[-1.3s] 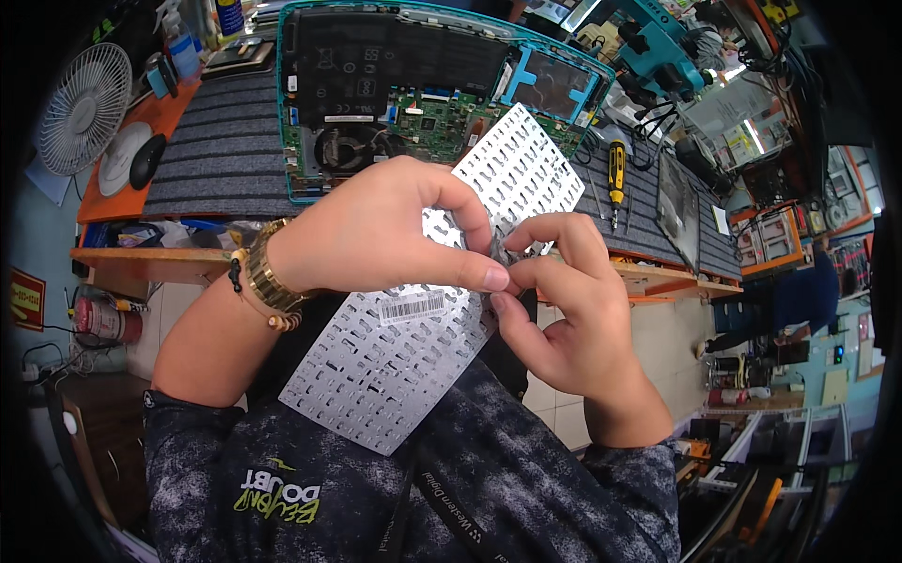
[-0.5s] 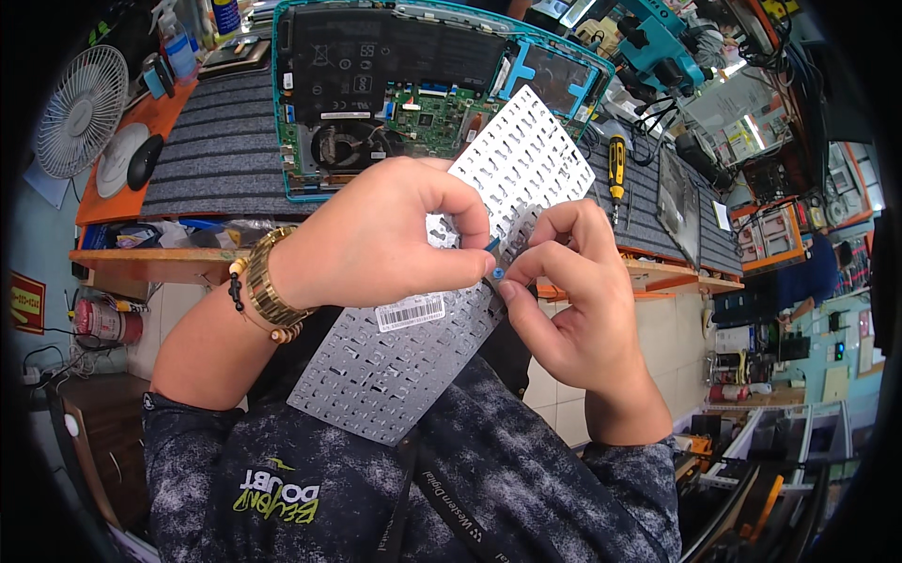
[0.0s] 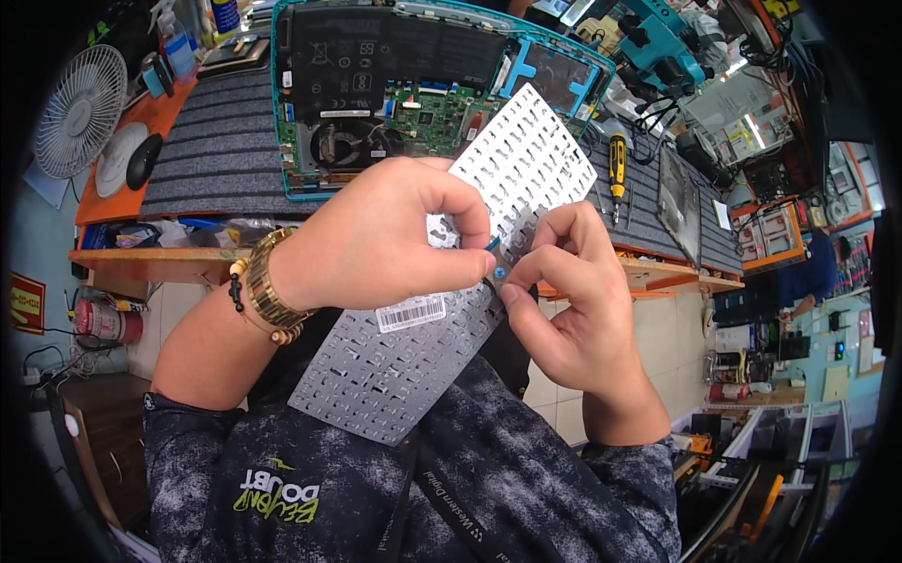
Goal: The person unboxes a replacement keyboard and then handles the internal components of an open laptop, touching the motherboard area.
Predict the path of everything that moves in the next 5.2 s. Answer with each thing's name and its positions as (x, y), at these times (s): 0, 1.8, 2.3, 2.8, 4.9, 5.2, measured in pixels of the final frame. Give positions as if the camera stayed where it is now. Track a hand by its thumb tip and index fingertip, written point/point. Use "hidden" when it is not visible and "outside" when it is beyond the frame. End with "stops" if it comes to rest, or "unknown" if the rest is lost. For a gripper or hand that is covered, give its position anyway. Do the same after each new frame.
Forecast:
strip of clear tape: (502, 279) (505, 276) (509, 274) (514, 271) (540, 249) (543, 247)
right hand: (519, 297)/(525, 288) (528, 297)/(538, 289) (532, 297)/(544, 288) (538, 293)/(551, 284) (578, 253)/(587, 248) (583, 250)/(591, 247)

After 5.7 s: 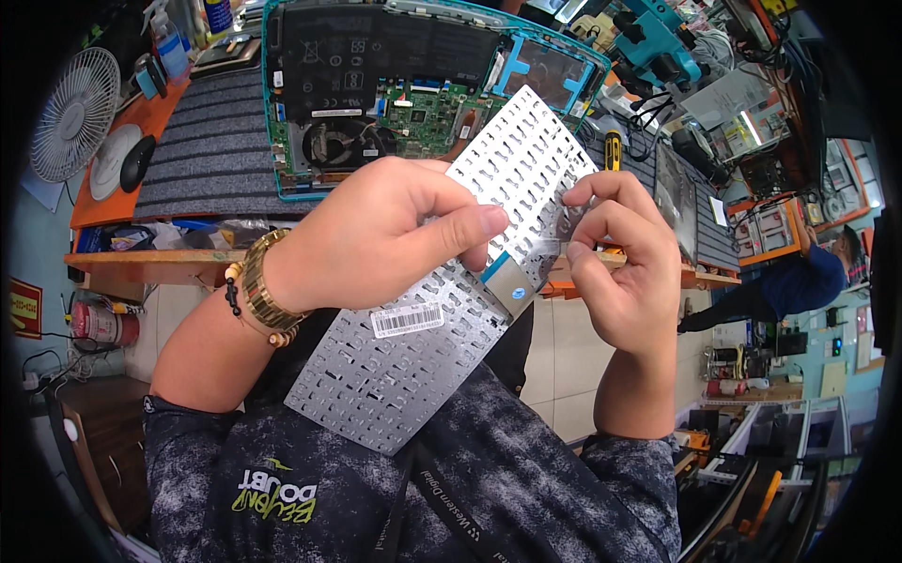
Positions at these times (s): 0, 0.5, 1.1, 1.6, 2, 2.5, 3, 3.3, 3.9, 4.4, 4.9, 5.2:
replacement laptop keyboard: (447, 269) (448, 268) (452, 264) (445, 252) (385, 210) (368, 214) (357, 176) (390, 175) (342, 205) (355, 222) (379, 204) (381, 205)
strip of clear tape: (544, 248) (547, 243) (570, 237) (628, 227) (684, 279) (636, 274) hidden hidden hidden hidden hidden hidden
left hand: (494, 239)/(472, 263) (493, 241)/(469, 269) (497, 242)/(473, 271) (468, 220)/(448, 252) (355, 165)/(339, 216) (333, 164)/(317, 218) (307, 137)/(317, 189) (329, 137)/(362, 188) (240, 246)/(316, 214) (282, 274)/(333, 240) (296, 264)/(351, 245) (299, 263)/(353, 247)
right hand: (583, 251)/(590, 246) (591, 247)/(598, 243) (612, 241)/(614, 247) (659, 237)/(657, 241) (689, 285)/(683, 289) (636, 275)/(637, 278) (623, 293)/(628, 288) (559, 292)/(521, 250) (463, 331)/(355, 268) (474, 329)/(375, 254) (496, 290)/(384, 264) (496, 288)/(384, 266)

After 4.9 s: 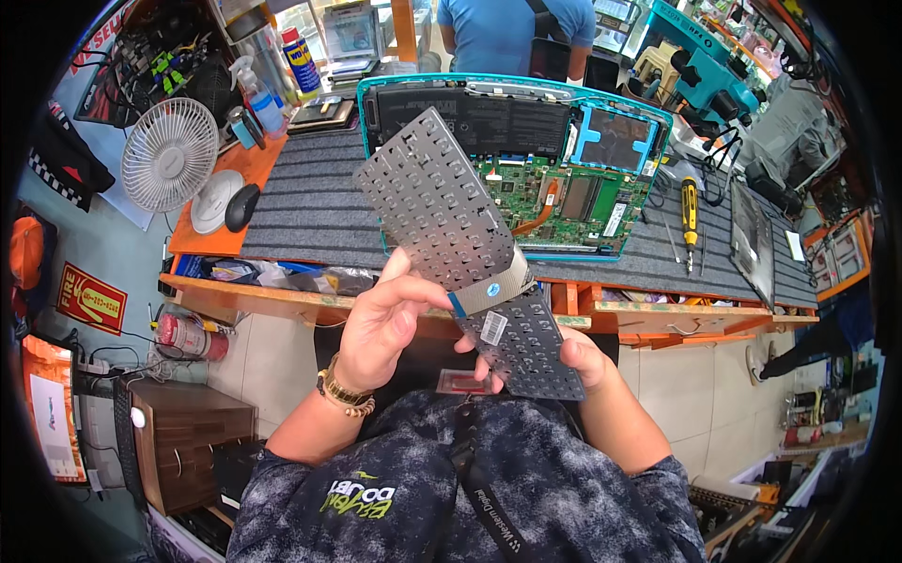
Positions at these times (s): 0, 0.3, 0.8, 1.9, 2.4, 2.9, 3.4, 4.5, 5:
replacement laptop keyboard: (475, 270) (476, 270) (611, 183) (701, 209) (699, 213) (694, 213) (693, 214) (697, 219) (701, 218)
left hand: (405, 319)/(451, 304) (407, 318)/(452, 305) (409, 278)/(416, 279) (505, 172)/(512, 134) (503, 160)/(511, 129) (498, 160)/(487, 142) (496, 160)/(480, 146) (503, 157)/(488, 126) (489, 129)/(483, 88)
right hand: (573, 346)/(478, 318) (573, 345)/(478, 320) (694, 327)/(583, 248) (740, 292)/(665, 228) (735, 294)/(672, 226) (733, 292)/(669, 227) (735, 292)/(670, 226) (735, 293)/(678, 226) (739, 288)/(684, 216)

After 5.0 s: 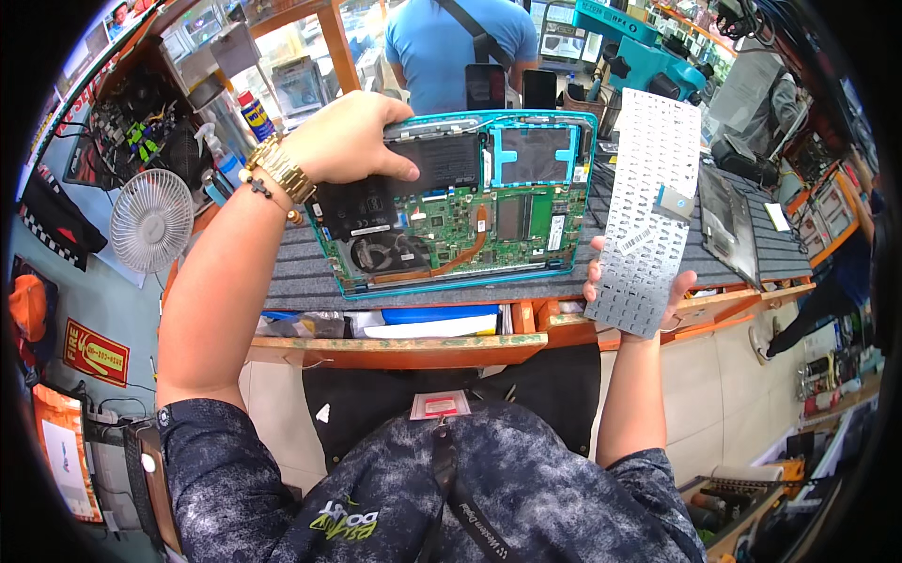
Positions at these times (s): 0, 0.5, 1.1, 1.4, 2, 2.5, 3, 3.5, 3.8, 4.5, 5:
replacement laptop keyboard: (650, 214) (651, 215) (625, 214) (626, 214) (627, 217) (626, 217) (628, 217) (627, 214) (628, 214) (643, 209) (648, 223)
teal laptop: (443, 201) (436, 205) (425, 219) (424, 225) (419, 229) (418, 241) (419, 250) (401, 207) (409, 209) (407, 301) (414, 314)
left hand: (412, 170)/(404, 130) (391, 181)/(394, 145) (415, 188)/(417, 140) (476, 185)/(478, 139) (469, 197)/(456, 158) (467, 202)/(457, 167) (459, 212)/(462, 173) (443, 166)/(441, 132) (460, 187)/(460, 148) (450, 373)/(464, 346) (452, 404)/(459, 396)
right hand: (703, 279)/(633, 215) (703, 273)/(638, 213) (685, 271)/(612, 227) (684, 270)/(610, 226) (685, 272)/(611, 224) (685, 269)/(610, 223) (684, 268)/(612, 224) (686, 270)/(612, 223) (687, 270)/(613, 222) (696, 281)/(616, 225) (648, 268)/(655, 221)

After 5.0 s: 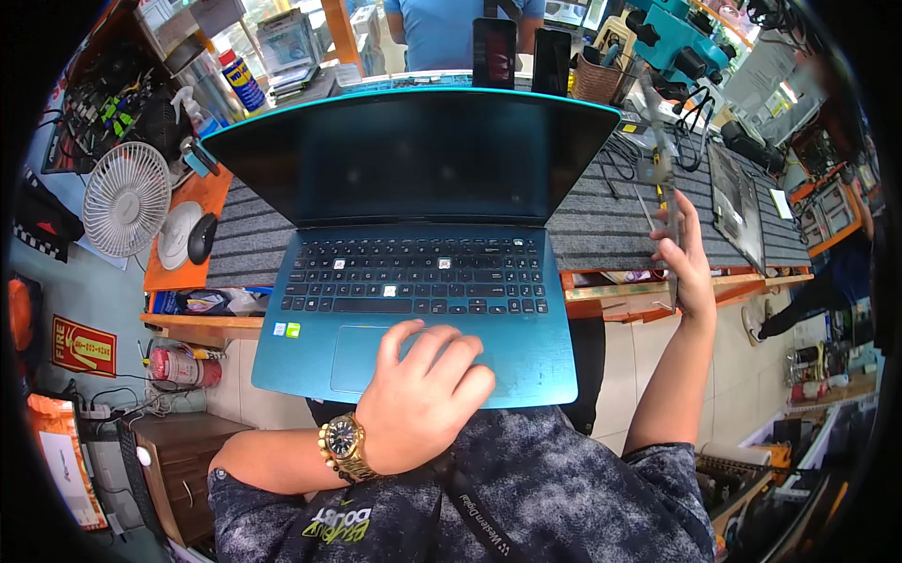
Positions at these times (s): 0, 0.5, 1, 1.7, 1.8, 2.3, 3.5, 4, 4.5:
replacement laptop keyboard: (668, 197) (625, 229) (619, 245) stops
teal laptop: (416, 289) (423, 291) (437, 289) stops
right hand: (668, 245)/(673, 196) (615, 287)/(659, 220) (684, 211)/(659, 224) (706, 213)/(661, 222) stops

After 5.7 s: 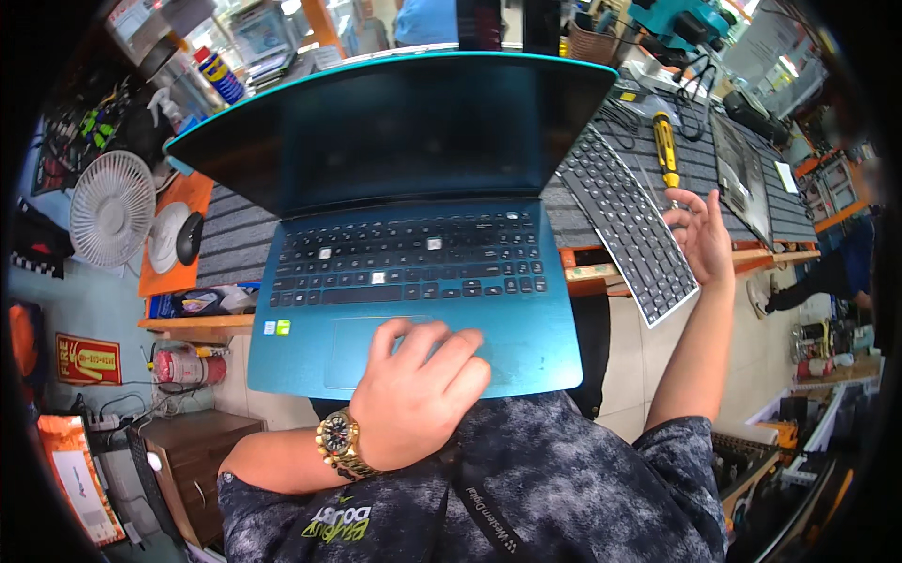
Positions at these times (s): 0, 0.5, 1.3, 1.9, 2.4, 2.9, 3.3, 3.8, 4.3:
teal laptop: (410, 280) (424, 277) (423, 274) (384, 286) (391, 282) (410, 272) (397, 242) (381, 146) (380, 149)
left hand: (456, 385)/(462, 377) (453, 373)/(458, 368) (442, 380)/(458, 368) (467, 387)/(466, 375) (466, 387)/(467, 378) (451, 382)/(460, 373) (416, 333)/(443, 311) (446, 85)/(446, 46) (478, 67)/(453, 34)

